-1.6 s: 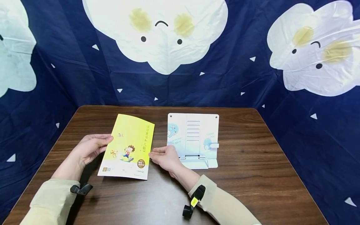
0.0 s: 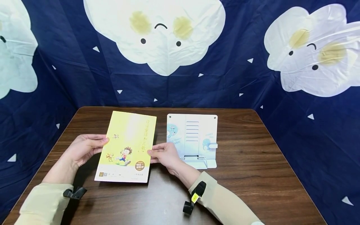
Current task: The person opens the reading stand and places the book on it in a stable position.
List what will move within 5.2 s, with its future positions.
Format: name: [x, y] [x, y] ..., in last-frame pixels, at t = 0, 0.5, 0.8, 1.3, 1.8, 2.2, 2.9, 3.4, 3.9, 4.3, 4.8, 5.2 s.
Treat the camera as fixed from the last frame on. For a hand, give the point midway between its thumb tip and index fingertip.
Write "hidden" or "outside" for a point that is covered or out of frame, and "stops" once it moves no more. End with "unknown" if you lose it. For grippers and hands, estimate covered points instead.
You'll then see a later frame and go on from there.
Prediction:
yellow children's book: [127, 146] [130, 142] [132, 138] [136, 134] [142, 130] [149, 124] [162, 116] [170, 113] [176, 112] [180, 111] [184, 111] [188, 111]
left hand: [103, 140] [103, 138] [105, 134] [109, 131] [115, 128] [122, 123] [136, 114] [144, 112] [150, 110] [155, 110] [159, 109] [163, 109]
right hand: [142, 152] [144, 148] [147, 144] [152, 139] [159, 133] [165, 128] [179, 121] [186, 118] [191, 117] [195, 116] [199, 116] [202, 116]

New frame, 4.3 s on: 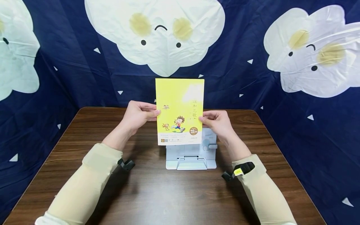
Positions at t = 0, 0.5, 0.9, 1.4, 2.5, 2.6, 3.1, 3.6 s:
yellow children's book: [180, 112] [184, 112] [187, 112] [190, 113] [191, 118] [190, 118] [191, 123] [191, 127]
left hand: [155, 110] [159, 110] [163, 110] [166, 111] [167, 116] [167, 117] [168, 121] [168, 125]
right hand: [195, 117] [198, 117] [201, 117] [203, 117] [204, 121] [204, 122] [205, 126] [205, 130]

